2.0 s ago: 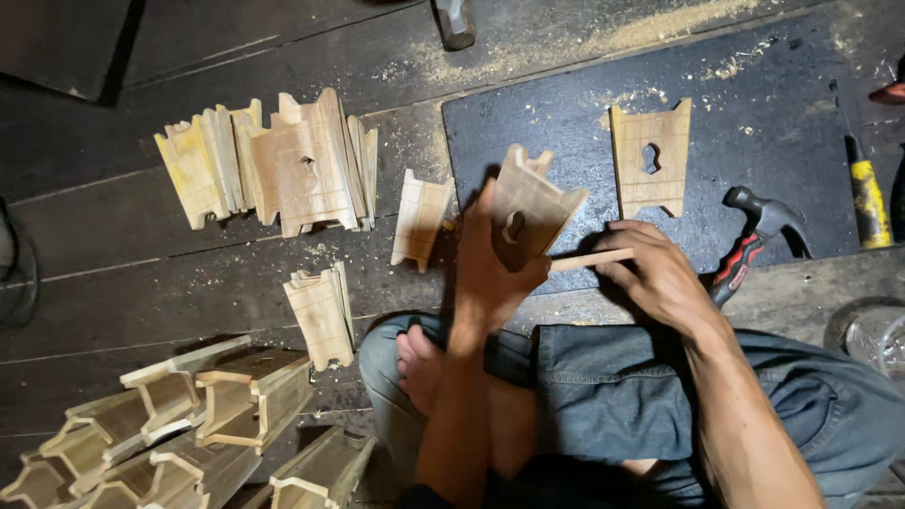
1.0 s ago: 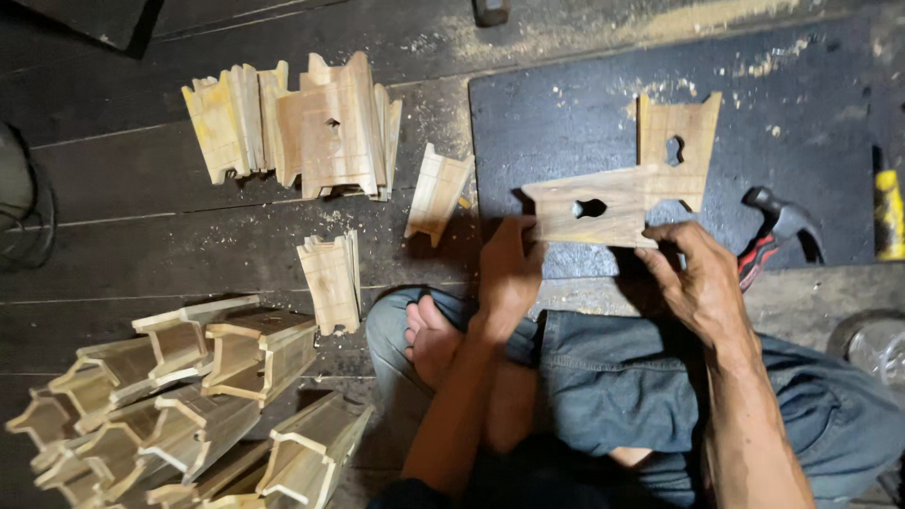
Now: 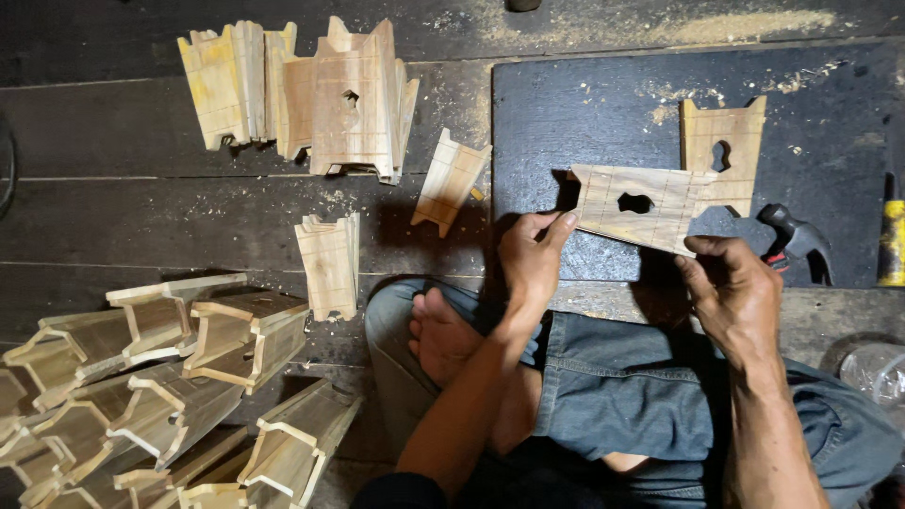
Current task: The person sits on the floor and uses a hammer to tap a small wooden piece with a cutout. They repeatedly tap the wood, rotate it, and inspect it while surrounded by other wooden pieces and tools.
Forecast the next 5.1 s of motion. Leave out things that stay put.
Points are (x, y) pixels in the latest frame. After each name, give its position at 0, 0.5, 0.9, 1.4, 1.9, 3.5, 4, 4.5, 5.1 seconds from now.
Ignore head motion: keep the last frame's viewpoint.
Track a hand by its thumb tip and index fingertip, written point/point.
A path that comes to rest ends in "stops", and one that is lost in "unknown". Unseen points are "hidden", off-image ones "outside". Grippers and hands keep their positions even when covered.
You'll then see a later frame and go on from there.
partly built wooden box: (617, 212) (615, 213) (619, 213) (620, 211) (617, 209) (634, 209) (633, 208) (634, 210) (646, 210)
left hand: (571, 224)/(564, 224) (573, 224)/(565, 224) (573, 222)/(567, 225) (572, 220)/(566, 229) (572, 223)/(569, 224) (587, 227)/(586, 210) stops

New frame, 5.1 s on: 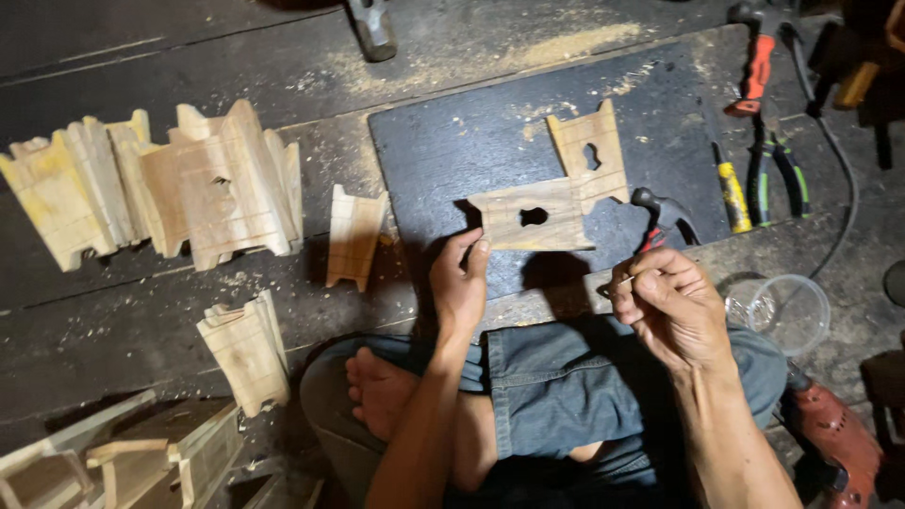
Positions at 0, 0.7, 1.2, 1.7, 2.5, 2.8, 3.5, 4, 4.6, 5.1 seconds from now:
partly built wooden box: (529, 223) (503, 210) (504, 208) (513, 223) (506, 224) (511, 234) (505, 220) (520, 229) (518, 233) (511, 245)
pale wooden panel with cutout: (534, 216) (515, 200) (516, 200) (523, 216) (513, 213) (519, 224) (515, 210) (529, 221) (518, 211) (512, 234)
claw hammer with red and black handle: (655, 236) (655, 236) (655, 236) (651, 231) (580, 262) (539, 277) (562, 269) (658, 233) (644, 226) (644, 226)
small metal nail: (629, 279) (485, 239) (486, 241) hidden hidden hidden hidden hidden hidden hidden
left hand: (483, 251)/(480, 236) (479, 247)/(476, 232) (477, 244)/(478, 231) (475, 251)/(477, 238) (471, 249)/(477, 238) (472, 249)/(476, 237) (477, 247)/(478, 237) (489, 250)/(485, 234) (476, 242)/(474, 232) (488, 260)/(458, 237)
right hand: (638, 290)/(636, 277) (495, 243)/(501, 244) (498, 246)/(499, 244) (634, 272)/(661, 257) (557, 327)/(566, 290) (530, 316)/(526, 275) (554, 326)/(551, 299) (644, 261)/(664, 252) (595, 259)/(595, 232) (752, 311)/(758, 314)

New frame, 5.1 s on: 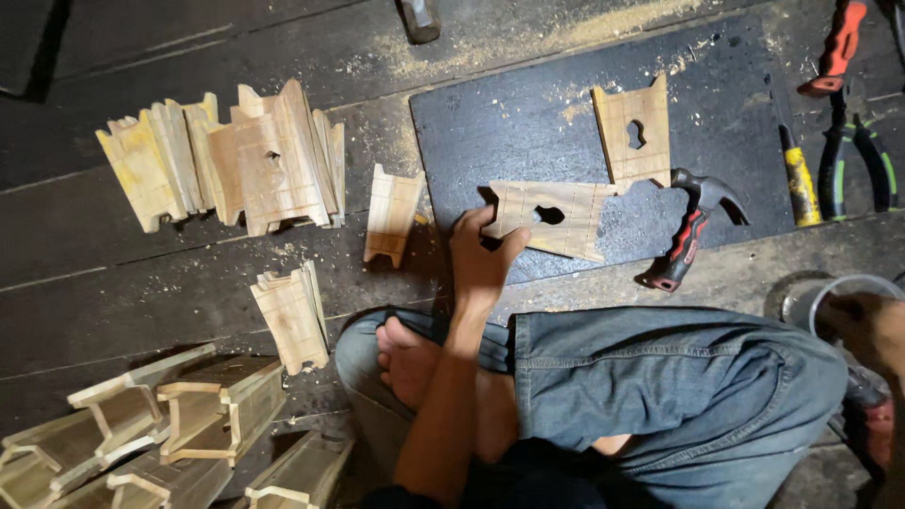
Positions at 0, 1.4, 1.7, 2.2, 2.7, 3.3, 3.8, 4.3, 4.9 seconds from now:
partly built wooden box: (549, 226) (540, 212) (537, 212) (534, 212) (536, 209) (535, 217) stops
claw hammer with red and black handle: (692, 226) (692, 226) (692, 226) (692, 226) (692, 226) (696, 219) (637, 288) (643, 270) (711, 297)
small metal nail: hidden (601, 244) (575, 241) (574, 244) (560, 236) hidden hidden hidden hidden
left hand: (524, 240)/(496, 217) (554, 246)/(481, 208) (550, 243)/(477, 203) (547, 242)/(479, 202) (550, 241)/(485, 203) (549, 246)/(482, 212) (547, 251)/(486, 213) (546, 249)/(489, 214) (547, 251)/(492, 218)
right hand: (822, 313)/(829, 318) (617, 250)/(617, 247) (586, 247)/(589, 237) (582, 248)/(586, 246) (570, 243)/(573, 246) (669, 250)/(703, 232) (634, 334)/(630, 304) (649, 326)/(652, 305) (680, 345)/(695, 315)

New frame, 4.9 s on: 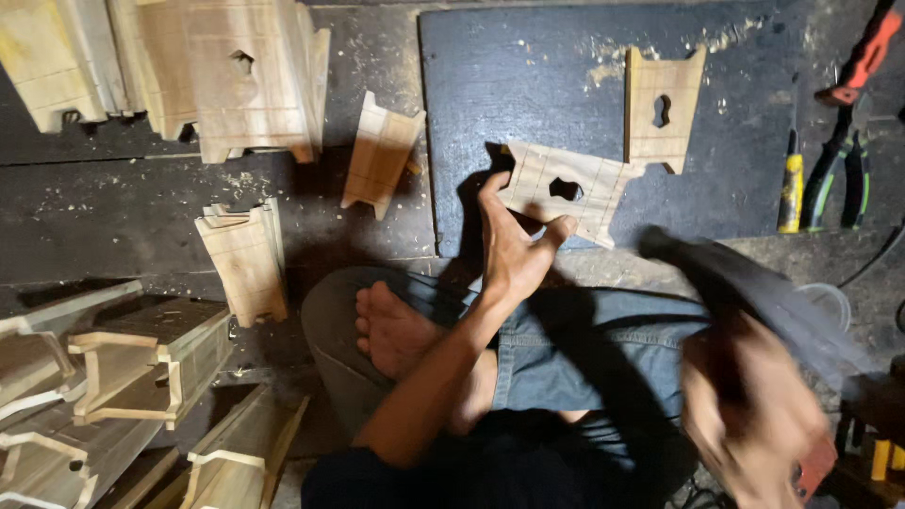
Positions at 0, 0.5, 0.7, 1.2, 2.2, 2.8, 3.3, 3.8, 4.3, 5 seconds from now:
partly built wooden box: (560, 197) (563, 185) (561, 193) (569, 178) (579, 163) (574, 184) (576, 184) (573, 183) (574, 183) (573, 193)
pale wooden panel with cutout: (567, 189) (570, 179) (568, 186) (571, 165) (568, 131) (579, 190) stops
claw hammer with red and black handle: (735, 304) (637, 266) (685, 310) (709, 223) (694, 215) (694, 215) (694, 215) (694, 215) (694, 215) (751, 256)
small metal nail: hidden hidden hidden hidden hidden (612, 240) (599, 221) (577, 216) (571, 218) hidden
left hand: (568, 230)/(508, 182) (571, 227)/(509, 181) (567, 232)/(510, 185) (533, 201)/(516, 180) (518, 181)/(528, 191) (554, 229)/(539, 209) (559, 224)/(533, 203) (557, 221)/(530, 201) (556, 221)/(530, 202) (556, 231)/(538, 214)
right hand: (695, 347)/(721, 323) (647, 335)/(645, 295) (661, 334)/(665, 305) (703, 249)/(723, 224) (774, 310)/(775, 301) (627, 261)/(637, 227) (609, 242)/(611, 227) (584, 220)/(590, 223) (576, 225)/(582, 226) (707, 295)/(744, 263)

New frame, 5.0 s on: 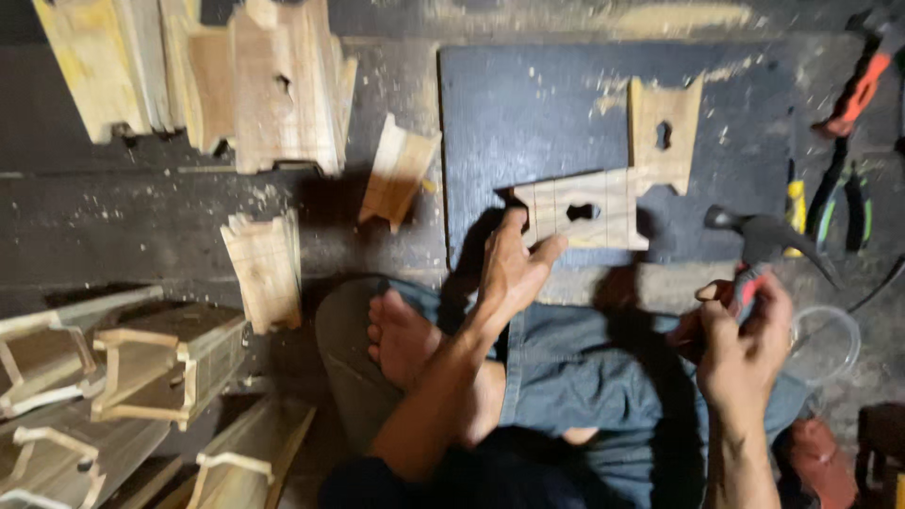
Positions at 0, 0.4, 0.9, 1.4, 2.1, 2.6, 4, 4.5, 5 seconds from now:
partly built wooden box: (578, 212) (580, 217) (578, 218) (579, 204) (610, 206) (575, 199) (596, 204) (593, 205) (592, 197)
pale wooden panel with cutout: (583, 212) (586, 219) (583, 218) (583, 202) (576, 189) (563, 201) hidden hidden hidden
golden wooden panel with cutout: (663, 134) (663, 134) (663, 134) (663, 134) (663, 134) (663, 134) (602, 204) (599, 205) (586, 197)
claw hammer with red and black handle: (749, 271) (644, 285) (709, 348) (650, 279) (782, 262) stops
left hand: (562, 247)/(545, 233) (565, 243)/(550, 228) (563, 244)/(542, 233) (563, 245)/(536, 220) (595, 241)/(549, 202) (515, 208)/(503, 195) (548, 211)/(539, 211) (544, 213)/(541, 210) (529, 212)/(528, 214)
right hand: (710, 312)/(745, 281) (635, 332)/(646, 301) (659, 361)/(674, 364) (647, 328)/(656, 299) (602, 266)/(631, 230) (651, 197)/(676, 179) (631, 273)/(636, 264) (634, 272)/(637, 264) (634, 260)/(633, 256)

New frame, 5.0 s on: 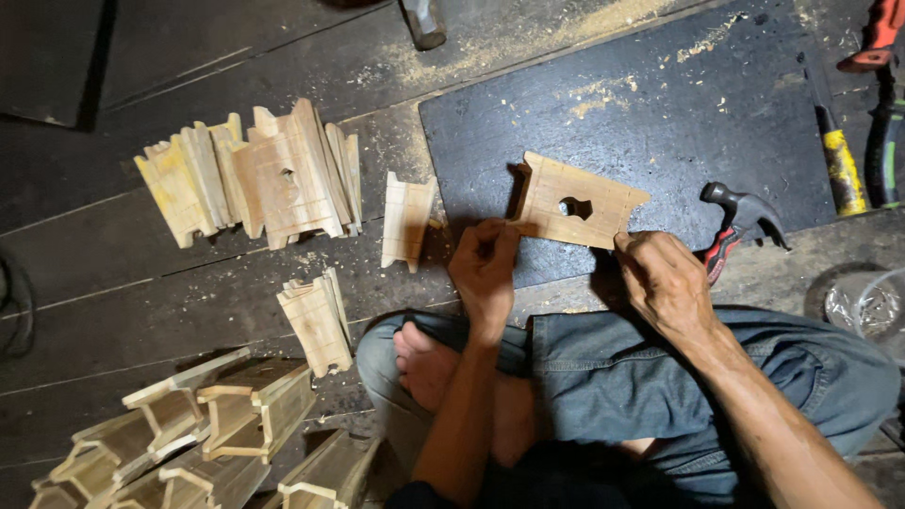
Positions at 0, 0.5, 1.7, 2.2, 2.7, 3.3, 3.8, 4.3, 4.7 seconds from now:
partly built wooden box: (566, 209) (557, 212) (573, 206) (604, 208) (636, 210) (543, 214) stops
golden wooden panel with cutout: (577, 206) (577, 201) (595, 198) (633, 200) (673, 201) (569, 214) stops
claw hammer with red and black handle: (728, 236) (728, 236) (728, 236) (728, 236) (728, 236) (728, 236) (728, 236) (728, 236) (702, 241)
small metal nail: hidden hidden hidden hidden hidden (616, 253) (594, 246) (586, 243) hidden
left hand: (509, 236)/(509, 239) (567, 242)/(510, 213) (583, 240)/(532, 212) (862, 340)/(812, 357) (640, 244)/(618, 208) (563, 246)/(499, 215) (560, 247)/(498, 215) (563, 248)/(501, 215) (552, 250)/(498, 221)
right hand: (623, 262)/(622, 258) (622, 264)/(619, 259) (840, 256)/(827, 255) unknown

